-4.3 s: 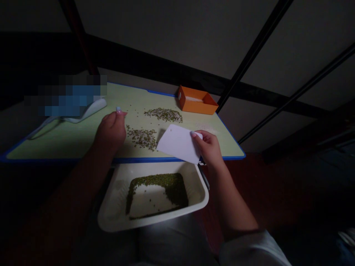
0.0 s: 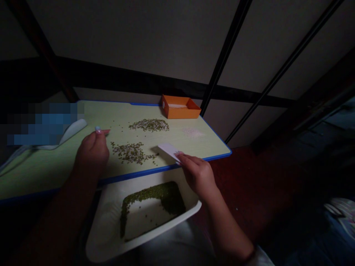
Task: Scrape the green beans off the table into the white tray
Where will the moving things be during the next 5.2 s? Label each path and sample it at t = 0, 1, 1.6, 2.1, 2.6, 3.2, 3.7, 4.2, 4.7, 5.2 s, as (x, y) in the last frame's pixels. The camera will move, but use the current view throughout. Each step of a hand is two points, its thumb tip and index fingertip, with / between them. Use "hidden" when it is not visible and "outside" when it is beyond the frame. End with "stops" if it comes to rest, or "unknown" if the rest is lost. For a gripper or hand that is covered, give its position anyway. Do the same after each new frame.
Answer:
white plastic scraper: (171, 152) (167, 148) (181, 159) (168, 171) (180, 159) (177, 159) (185, 160) (185, 162) (184, 165) (185, 166)
right hand: (182, 163)/(173, 156) (179, 151)/(171, 151) (196, 163)/(189, 163) (188, 178)/(175, 178) (193, 164)/(185, 164) (190, 161)/(182, 163) (197, 161)/(191, 163) (196, 163)/(190, 166) (195, 166)/(189, 169) (196, 167)/(189, 169)

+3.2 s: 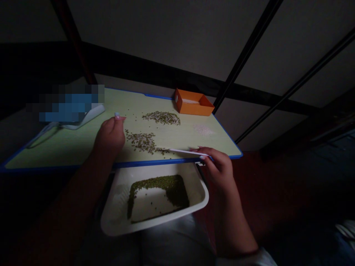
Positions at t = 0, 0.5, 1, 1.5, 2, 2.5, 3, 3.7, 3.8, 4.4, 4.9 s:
white plastic scraper: (187, 152) (196, 154) (195, 156) (195, 159) (195, 160) (191, 164) (183, 156) (185, 160) (189, 157) (190, 155) (182, 154)
right hand: (200, 155)/(192, 157) (207, 157)/(201, 158) (206, 159)/(201, 161) (206, 161)/(200, 163) (206, 162)/(199, 164) (206, 167)/(197, 166) (198, 164)/(188, 161) (202, 168)/(192, 166) (203, 164)/(194, 162) (205, 165)/(195, 161) (197, 167)/(187, 160)

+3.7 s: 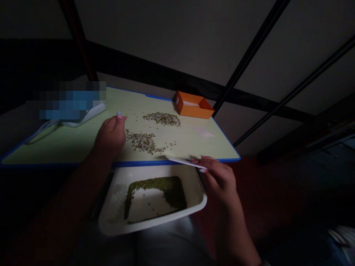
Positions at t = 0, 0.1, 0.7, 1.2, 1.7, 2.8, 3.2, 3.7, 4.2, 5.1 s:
white plastic scraper: (185, 162) (189, 158) (191, 156) (182, 155) (194, 145) (194, 142) (201, 142) (195, 147) stops
right hand: (201, 170)/(192, 168) (203, 167)/(194, 164) (204, 167)/(195, 163) (196, 168)/(187, 162) (205, 155)/(197, 149) (203, 142)/(198, 145) (212, 134)/(211, 136) (207, 139)/(205, 142) stops

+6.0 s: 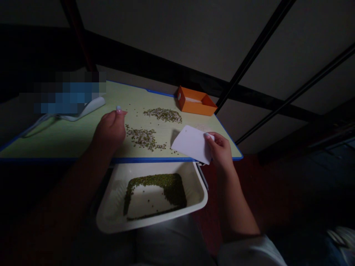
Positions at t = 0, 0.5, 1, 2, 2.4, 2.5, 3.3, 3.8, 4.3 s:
white plastic scraper: (192, 143) (189, 143) (187, 142) (184, 141) (184, 141) (184, 142) (184, 141) (181, 144) (181, 149)
right hand: (205, 135)/(204, 137) (201, 134)/(201, 136) (199, 133)/(197, 136) (195, 131)/(194, 134) (195, 131)/(194, 134) (195, 132)/(195, 134) (195, 131)/(195, 134) (192, 133)/(192, 137) (191, 137)/(191, 141)

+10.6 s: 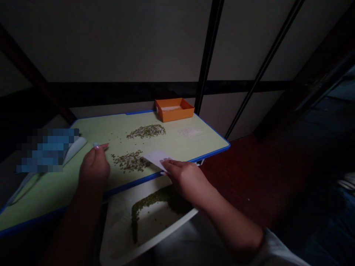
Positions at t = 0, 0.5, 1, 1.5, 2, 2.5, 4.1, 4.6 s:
white plastic scraper: (157, 159) (179, 139) (179, 138) (170, 146) (171, 146) (172, 148) (174, 151) (173, 151)
right hand: (165, 173)/(159, 162) (183, 147)/(178, 141) (191, 131)/(188, 134) (178, 134)/(180, 139) (180, 134)/(181, 139) (181, 135)/(182, 140) stops

